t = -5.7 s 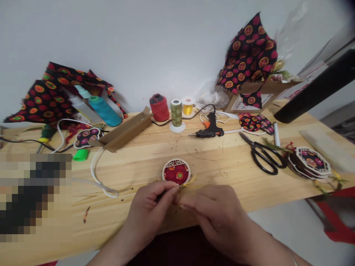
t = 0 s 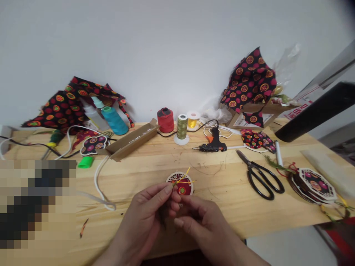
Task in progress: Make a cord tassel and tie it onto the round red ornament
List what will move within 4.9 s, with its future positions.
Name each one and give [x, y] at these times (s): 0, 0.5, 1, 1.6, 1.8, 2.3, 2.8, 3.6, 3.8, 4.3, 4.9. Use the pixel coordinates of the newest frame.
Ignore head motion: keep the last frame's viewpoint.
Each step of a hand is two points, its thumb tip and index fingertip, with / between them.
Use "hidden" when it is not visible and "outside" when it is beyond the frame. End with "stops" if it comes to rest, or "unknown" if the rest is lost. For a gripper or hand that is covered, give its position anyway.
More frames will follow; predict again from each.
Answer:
green tassel with yellow cord: [174, 184] [181, 193] [184, 200] [181, 192] [181, 191] [180, 192] [182, 194] [183, 194] [183, 193] [187, 201] [188, 200]
left hand: [178, 187]/[178, 193] [183, 195]/[184, 203] [184, 198]/[186, 206] [180, 191]/[179, 201] [182, 190]/[180, 203] [181, 192]/[180, 201] [183, 196]/[184, 203] [184, 197]/[184, 207] [185, 199]/[184, 204] [187, 202]/[188, 211] [188, 199]/[190, 207]
right hand: [176, 220]/[168, 208] [191, 212]/[189, 220] [190, 196]/[188, 201] [188, 212]/[185, 214] [189, 217]/[186, 218] [216, 216]/[206, 214] [187, 207]/[181, 213] [207, 205]/[192, 205] [204, 204]/[192, 206] [193, 213]/[185, 217] [198, 207]/[189, 215]

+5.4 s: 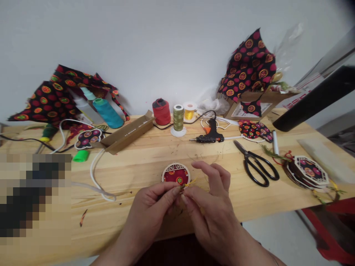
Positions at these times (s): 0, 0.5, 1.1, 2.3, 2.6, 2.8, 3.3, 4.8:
green tassel with yellow cord: [183, 188] [183, 190] [183, 191] [180, 192] [180, 191] [181, 190] hidden [174, 178]
left hand: [181, 189]/[186, 191] [179, 193]/[187, 190] [177, 195]/[185, 192] [177, 196]/[188, 194] [177, 196]/[185, 199] [177, 195]/[184, 198] [177, 195]/[186, 193] [173, 180]/[175, 187]
right hand: [191, 196]/[186, 205] [193, 195]/[186, 204] [192, 192]/[187, 202] [189, 194]/[180, 195] [190, 192]/[179, 192] [187, 193]/[177, 196] [185, 196]/[175, 197] [175, 210]/[172, 183]

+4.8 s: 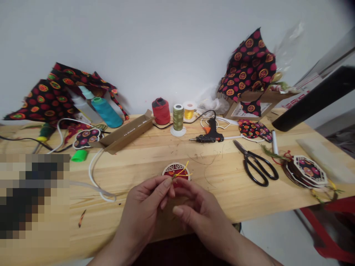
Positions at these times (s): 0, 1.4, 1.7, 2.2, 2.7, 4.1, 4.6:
green tassel with yellow cord: [174, 178] [183, 193] [177, 184] [179, 185] [177, 182] [176, 182] [179, 184]
left hand: [173, 180]/[175, 187] [182, 192]/[183, 201] [177, 182]/[178, 195] [178, 184]/[180, 191] [177, 184]/[180, 186] [176, 183]/[177, 187] [176, 188]/[177, 184]
right hand: [175, 210]/[172, 183] [184, 190]/[185, 194] [184, 194]/[181, 198] [183, 203]/[177, 203] [187, 202]/[181, 203] [200, 188]/[195, 187] [177, 196]/[174, 198]

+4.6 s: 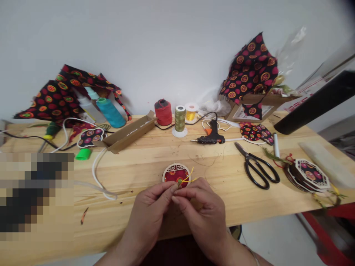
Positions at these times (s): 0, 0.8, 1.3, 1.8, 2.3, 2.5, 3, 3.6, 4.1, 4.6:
green tassel with yellow cord: [180, 184] [182, 188] [181, 187] [180, 186] [180, 186] [180, 186] [181, 189] stops
left hand: [177, 188]/[178, 184] [175, 191]/[184, 186] [173, 192]/[182, 188] [173, 191]/[181, 189] [172, 194]/[178, 188] [173, 194]/[178, 187] [174, 193]/[179, 189] [175, 195]/[182, 192] [175, 196]/[187, 197] [176, 197]/[186, 199]
right hand: [178, 196]/[175, 198] [185, 195]/[186, 204] [186, 198]/[188, 207] [187, 200]/[189, 208] [188, 201]/[190, 210] [188, 200]/[190, 209] [184, 198]/[185, 206] [185, 193]/[183, 196] [183, 193]/[181, 185] [185, 192]/[179, 189]

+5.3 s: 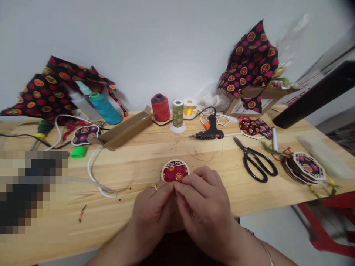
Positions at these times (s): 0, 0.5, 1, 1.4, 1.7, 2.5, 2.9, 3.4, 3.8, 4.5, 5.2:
green tassel with yellow cord: [179, 185] [178, 183] [176, 179] [176, 178] [176, 180] [179, 181] [178, 184] [179, 186] [174, 175] [178, 179] [193, 177]
left hand: [174, 190]/[182, 193] [172, 189]/[180, 186] [172, 185]/[176, 184] [172, 182]/[176, 182] [171, 184]/[176, 187] [173, 185]/[176, 183] [173, 187]/[177, 187] [171, 192]/[176, 196] [173, 177]/[173, 191] [177, 185]/[180, 198] [170, 186]/[179, 179]
right hand: [181, 191]/[179, 200] [178, 211]/[164, 212] [163, 234]/[157, 248] [164, 237]/[156, 252] [165, 231]/[159, 253] [175, 225]/[171, 243] [169, 235]/[164, 247] [162, 238]/[156, 246] [179, 244]/[181, 252] [177, 175]/[179, 187] [202, 166]/[203, 179]

